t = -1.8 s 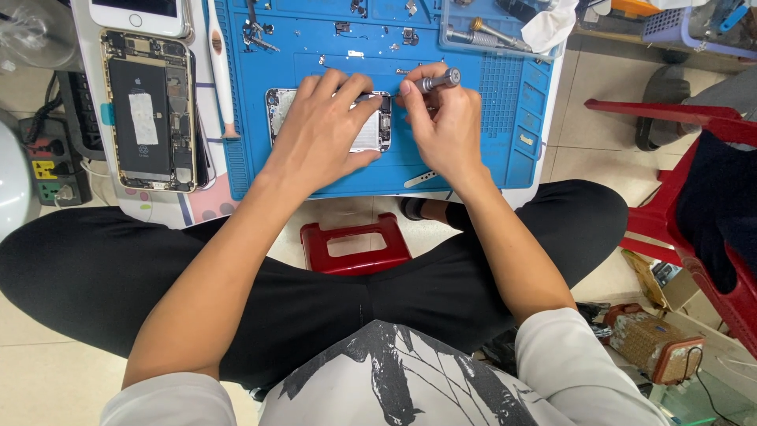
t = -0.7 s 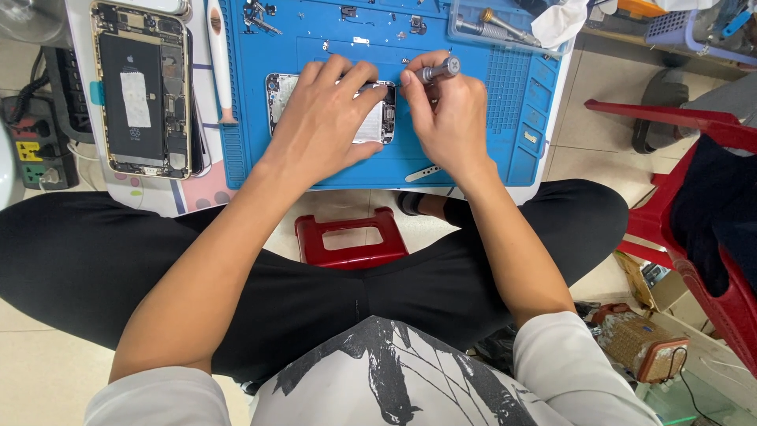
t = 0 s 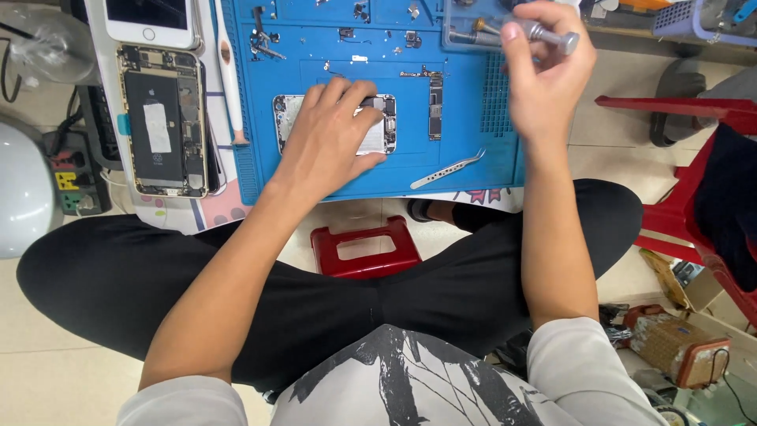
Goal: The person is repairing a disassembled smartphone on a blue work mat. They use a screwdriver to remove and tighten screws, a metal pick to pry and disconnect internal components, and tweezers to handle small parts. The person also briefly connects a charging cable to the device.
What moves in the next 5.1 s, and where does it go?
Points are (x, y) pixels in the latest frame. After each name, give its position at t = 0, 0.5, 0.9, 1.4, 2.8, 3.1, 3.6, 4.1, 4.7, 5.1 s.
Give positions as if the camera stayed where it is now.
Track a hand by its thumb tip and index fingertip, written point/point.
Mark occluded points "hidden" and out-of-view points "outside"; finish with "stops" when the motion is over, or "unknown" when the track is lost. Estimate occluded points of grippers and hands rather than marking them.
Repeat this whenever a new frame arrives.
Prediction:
opened silver phone housing: (335, 124) (333, 122) (332, 122) (331, 129) (335, 153) (336, 154) (338, 156) (336, 156) (334, 147) (333, 139)
silver precision screwdriver: (542, 34) (508, 7) stops
curved metal tweezers: (447, 170) (447, 170) (448, 172) (488, 150) (441, 127) (434, 131) (438, 120) (424, 139) (442, 128) (463, 113)
left hand: (380, 156)/(372, 115) (379, 155)/(376, 117) (381, 155)/(374, 84) (381, 156)/(373, 92) (367, 127)/(364, 113) (367, 129)/(366, 115) (372, 133)/(371, 120) (367, 129)/(365, 115) (361, 125)/(364, 109) (358, 119)/(368, 102)
right hand: (510, 24)/(513, 19) (516, 7)/outside (466, 167)/(466, 159) (462, 159)/(477, 154) (412, 113)/(407, 117) (408, 113)/(401, 121) (409, 109)/(401, 119) (395, 119)/(390, 126) (412, 110)/(403, 118) (435, 101)/(427, 105)

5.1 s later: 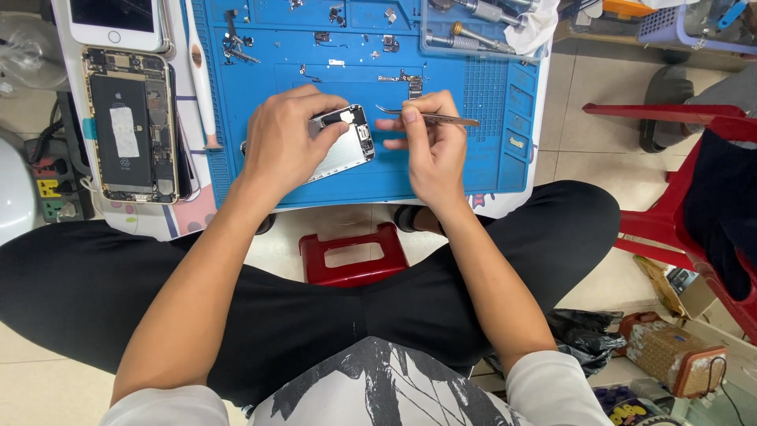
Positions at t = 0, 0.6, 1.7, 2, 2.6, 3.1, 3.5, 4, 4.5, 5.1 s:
curved metal tweezers: (431, 117) (410, 115) (407, 119) (411, 120) (418, 120) (417, 127) (412, 134) (398, 142) (396, 143) (415, 90)
left hand: (335, 125)/(345, 108) (349, 124)/(348, 116) (349, 123)/(348, 103) (349, 123)/(349, 102) (351, 125)/(348, 102) (353, 128)/(351, 111) (353, 129)/(350, 111) (353, 128)/(351, 112) (353, 128)/(351, 111) (342, 129)/(342, 112)
right hand: (410, 106)/(402, 110) (386, 110)/(379, 115) (385, 113)/(383, 120) (388, 115)/(380, 123) (396, 113)/(387, 121) (393, 117)/(391, 123) (389, 125)/(387, 128) (381, 129)/(378, 130) (378, 127)/(375, 128) (415, 116)/(414, 92)

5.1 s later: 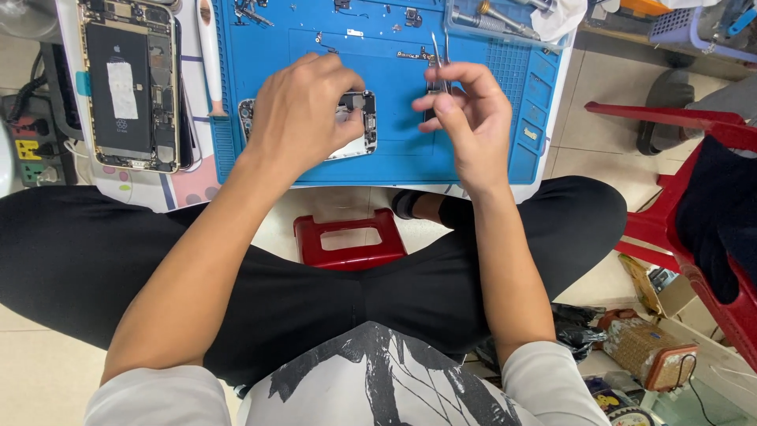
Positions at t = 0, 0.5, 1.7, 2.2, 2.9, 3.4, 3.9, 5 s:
opened silver phone housing: (307, 127) (303, 131) (304, 129) (314, 105) stops
curved metal tweezers: (441, 69) (402, 112) (393, 112) (418, 103) (412, 111) (411, 112) (494, 76) (454, 113)
left hand: (355, 106)/(356, 87) (347, 112)/(346, 104) (352, 112)/(351, 104) (368, 103)/(370, 87) (386, 103)/(381, 101) (386, 103)/(381, 102) (381, 92)/(378, 94) (380, 99)/(383, 99)
right hand: (440, 97)/(439, 71) (400, 109)/(396, 109) (393, 109)/(392, 111) (426, 99)/(415, 103) (414, 107)/(403, 111) (417, 106)/(406, 110) (496, 93)/(493, 69) (429, 107)/(427, 104)

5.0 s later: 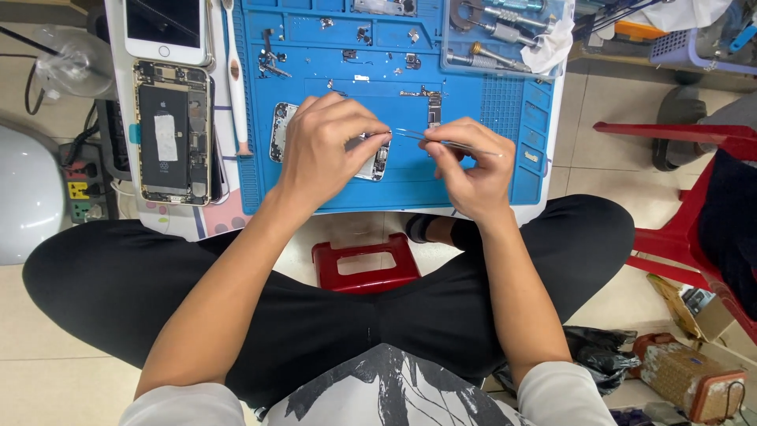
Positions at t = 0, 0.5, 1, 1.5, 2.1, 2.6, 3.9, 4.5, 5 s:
curved metal tweezers: (450, 143) (448, 151) (447, 154) (450, 154) (436, 125) (436, 124) (433, 125) (462, 131) (469, 185)
left hand: (383, 134)/(386, 134) (382, 133)/(386, 135) (382, 135)/(388, 135) (385, 136)/(388, 137) (371, 142)/(374, 125) (373, 137)/(380, 120) (374, 136)/(385, 132) (373, 133)/(383, 134) (374, 138)/(374, 120)
right hand: (427, 139)/(425, 137) (420, 142)/(412, 146) (417, 145)/(408, 150) (417, 145)/(411, 148) (416, 126)/(408, 130) (412, 127)/(407, 145) (412, 129)/(405, 149) (444, 129)/(439, 127) (493, 182)/(470, 176)

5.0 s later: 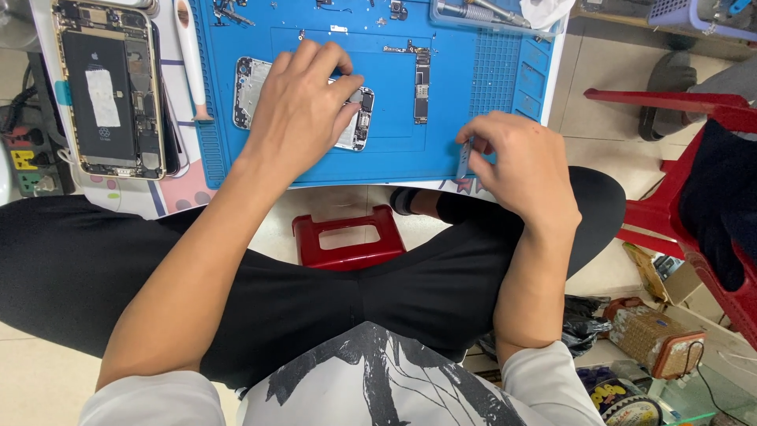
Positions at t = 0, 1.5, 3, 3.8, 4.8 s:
silver precision screwdriver: hidden (458, 71) (402, 80) stops
curved metal tweezers: (464, 159) (417, 176) stops
right hand: (485, 153)/(461, 146) (448, 70)/(454, 59) (393, 79)/(393, 81) stops

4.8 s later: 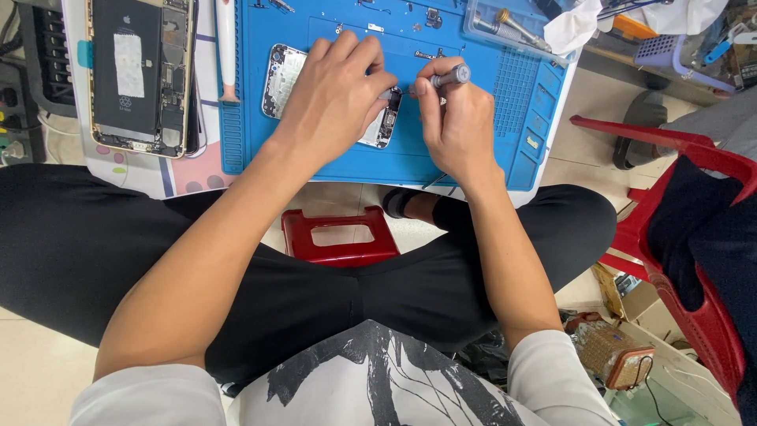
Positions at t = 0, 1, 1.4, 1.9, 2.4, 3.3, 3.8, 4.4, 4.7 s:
silver precision screwdriver: (438, 80) (448, 79) (454, 82) (451, 82) (436, 87) (457, 82) (478, 83) (471, 84) (470, 84)
left hand: (384, 100)/(384, 87) (383, 100)/(386, 87) (391, 106)/(391, 85) (390, 113)/(392, 82) (382, 109)/(384, 82) (395, 95)/(392, 90) (409, 93)/(410, 91) stops
right hand: (425, 81)/(422, 83) (434, 78)/(432, 76) (438, 80)/(434, 79) (436, 80)/(431, 79) (420, 87)/(419, 87) (453, 79)/(443, 76) (472, 78)/(462, 76) (465, 78)/(456, 76) (462, 79)/(455, 77)

